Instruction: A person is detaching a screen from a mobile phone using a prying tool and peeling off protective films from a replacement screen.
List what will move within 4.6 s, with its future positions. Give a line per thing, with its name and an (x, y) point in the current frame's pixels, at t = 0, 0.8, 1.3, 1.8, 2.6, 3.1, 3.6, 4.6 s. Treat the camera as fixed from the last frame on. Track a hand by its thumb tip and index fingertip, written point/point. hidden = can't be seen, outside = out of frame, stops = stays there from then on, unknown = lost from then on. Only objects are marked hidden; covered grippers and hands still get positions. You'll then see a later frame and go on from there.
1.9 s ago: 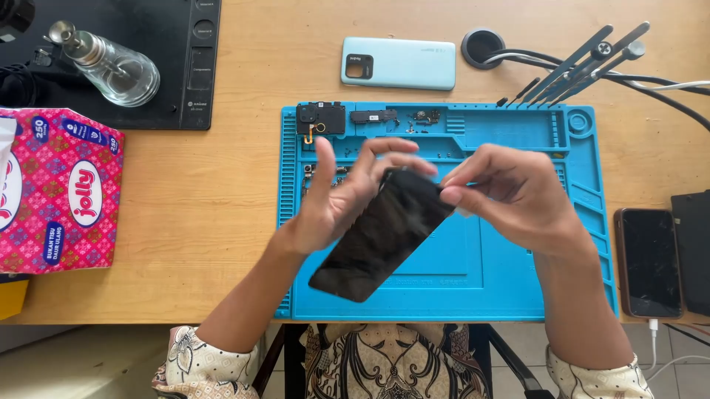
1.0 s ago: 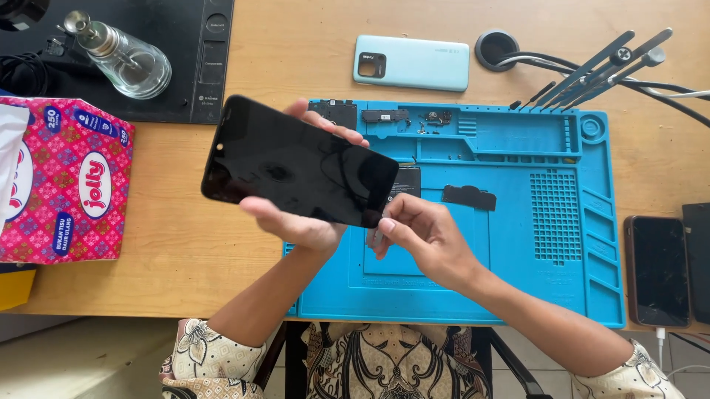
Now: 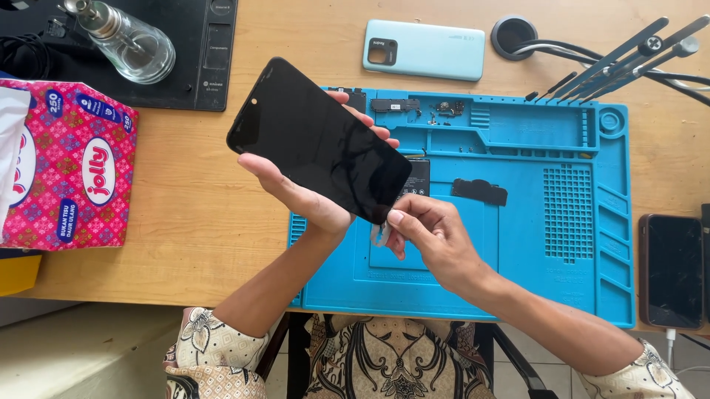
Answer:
black phone screen assembly: (319, 141) (317, 142) (302, 147) (312, 149) (314, 154) (316, 152) (305, 155) (308, 151)
left hand: (241, 156)/(343, 104) (229, 166)/(333, 101) (214, 178)/(306, 100) (220, 161)/(322, 107) (224, 171)/(324, 107) (224, 166)/(326, 108) (217, 184)/(311, 107) (218, 171)/(309, 104)
right hand: (389, 213)/(387, 235) (394, 208)/(393, 228) (399, 211)/(384, 236) (379, 237)/(382, 255) (382, 247)/(387, 259) (384, 246)/(393, 259) (392, 216)/(393, 234) (404, 205)/(397, 226)

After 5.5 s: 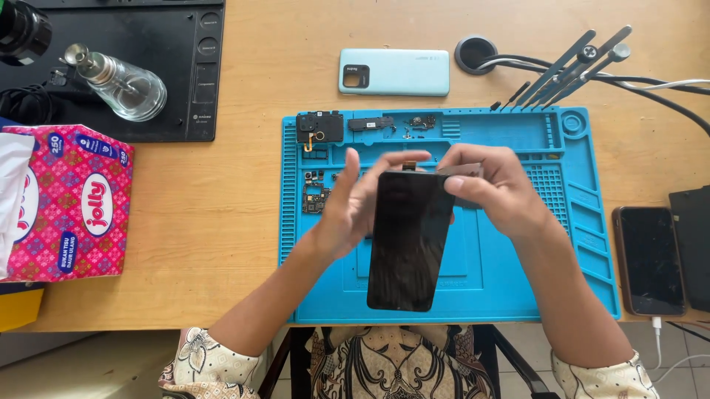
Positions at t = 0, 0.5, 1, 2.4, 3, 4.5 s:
black phone screen assembly: (408, 239) (394, 227) (377, 211) (373, 217) (381, 228) (383, 212)
silver razor blade: (461, 171) (437, 168) (419, 147) (419, 151) (436, 157) (436, 186)
flat black prying tool: (454, 198) (454, 198) (454, 196) (442, 168) (437, 173) (459, 204)
left hand: (346, 151)/(431, 155) (361, 162)/(434, 162) (331, 175)/(403, 149) (320, 190)/(397, 166) (331, 184)/(407, 177) (343, 232)/(417, 194)
right hand: (448, 186)/(440, 188) (447, 168)/(433, 152) (460, 206)/(460, 186) (454, 178)/(461, 171) (444, 184)/(456, 176) (471, 214)/(488, 200)

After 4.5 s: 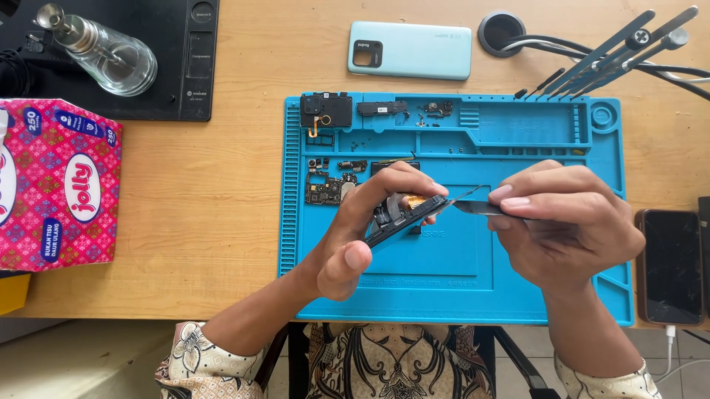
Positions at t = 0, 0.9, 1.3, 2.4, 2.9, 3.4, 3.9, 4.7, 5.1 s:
black phone screen assembly: (402, 219) (411, 214) (421, 208) (413, 196) (418, 201) (424, 216) (419, 244) (420, 246) (420, 234)
silver razor blade: (466, 193) (465, 190) (468, 186) (458, 168) hidden hidden hidden (469, 249) hidden
flat black prying tool: (485, 208) (478, 200) (470, 199) (469, 181) (459, 187) (465, 199) (479, 225) (488, 231) (471, 228)
left hand: (357, 247)/(439, 196) (384, 230)/(448, 193) (395, 219)/(450, 189) (388, 202)/(441, 180) (394, 218)/(445, 185) (405, 238)/(453, 196) (418, 282)/(458, 215) (415, 275)/(458, 175) (393, 252)/(455, 209)
right hand: (496, 219)/(516, 204) (491, 197)/(509, 196) (483, 196)/(491, 196) (452, 185)/(471, 178) (450, 196)/(469, 188) (458, 213)/(476, 199) (492, 237)/(487, 231) (495, 238)/(492, 248) (483, 222)/(488, 217)

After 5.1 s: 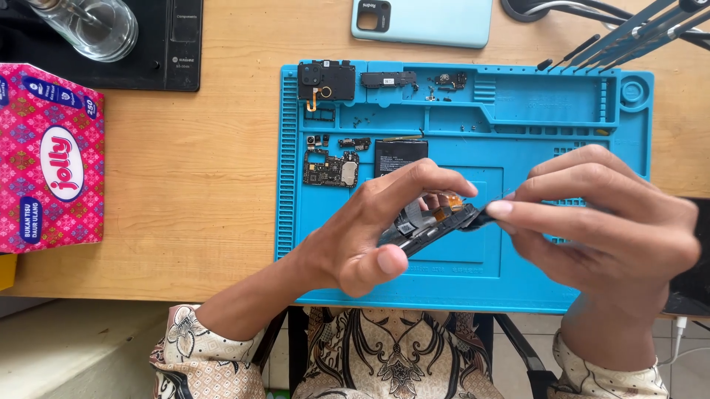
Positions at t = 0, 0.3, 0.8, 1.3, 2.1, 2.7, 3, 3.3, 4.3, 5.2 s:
black phone screen assembly: (430, 227) (432, 211) (434, 202) (356, 187) (441, 195) (307, 108) (331, 104) (336, 100) (332, 107) (321, 120)
silver razor blade: hidden hidden hidden hidden (408, 307) hidden hidden hidden (459, 193) (446, 224)
flat black prying tool: (484, 216) (485, 202) (484, 188) (359, 83) (413, 293) (448, 227) (452, 220) (458, 208) (456, 186) (475, 233)
left hand: (400, 252)/(469, 197) (408, 222)/(461, 202) (409, 215)/(460, 192) (242, 253)/(325, 127) (455, 221)/(454, 138) (348, 164)/(324, 56) (417, 172)/(334, 52) (420, 177)/(345, 54) (427, 185)/(336, 54) (429, 203)/(328, 67)
right hand: (498, 211)/(505, 206) (491, 204)/(509, 194) (482, 199)/(501, 186) (370, 236)/(421, 123) (462, 149)/(422, 151) (421, 257)/(436, 206) (441, 216)/(439, 200) (443, 205)/(437, 190) (472, 189)/(459, 177) (451, 225)/(458, 209)

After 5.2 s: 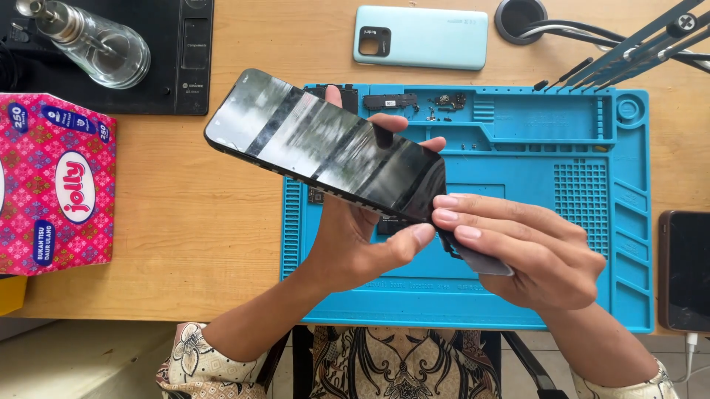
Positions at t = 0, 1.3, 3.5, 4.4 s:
black phone screen assembly: (327, 147) (328, 133) (323, 215) (336, 219)
silver razor blade: (450, 246) (411, 220) (459, 241) (468, 219)
flat black prying tool: (479, 255) hidden (506, 197) (504, 170)
left hand: (433, 226)/(334, 96) (386, 198)/(343, 84) (422, 241)/(368, 145) (444, 235)/(376, 158)
right hand: (456, 247)/(461, 231) (557, 233)/(524, 214) (478, 197)/(479, 201) (476, 186)/(466, 178)

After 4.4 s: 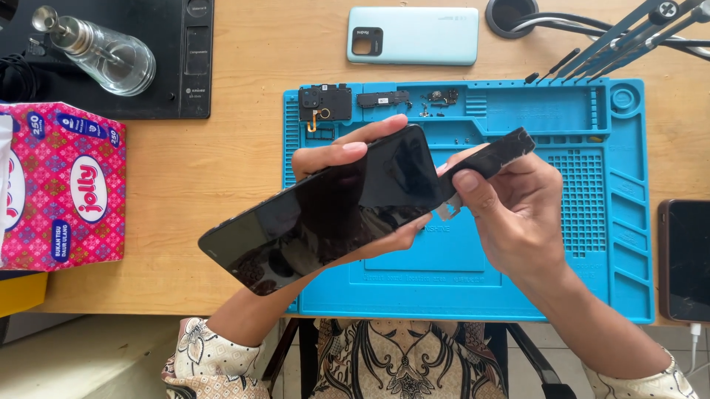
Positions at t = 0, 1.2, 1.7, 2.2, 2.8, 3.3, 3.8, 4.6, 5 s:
black phone screen assembly: (324, 211) (345, 208) (457, 224) (451, 203) (428, 227) (433, 239) stops
silver razor blade: (449, 207) (466, 218) (523, 178) (476, 157) (408, 205) hidden hidden hidden hidden
flat black prying tool: (488, 161) (476, 149) (456, 174) (397, 171) (355, 239) (353, 234) (347, 243) stops
left hand: (430, 225)/(359, 151) (439, 239)/(389, 155) (427, 239)/(437, 171) (399, 181)/(396, 165) (361, 249)/(364, 240) (365, 241)/(366, 237) (369, 246)/(354, 249) (373, 246)/(349, 254) (375, 245)/(347, 252)
right hand: (461, 176)/(453, 170) (455, 173)/(456, 161) (468, 184)/(475, 170) (448, 218)/(457, 180) (415, 242)/(416, 217) (385, 238)/(381, 224) (386, 243)/(388, 229) (387, 243)/(394, 233) (386, 243)/(396, 232)

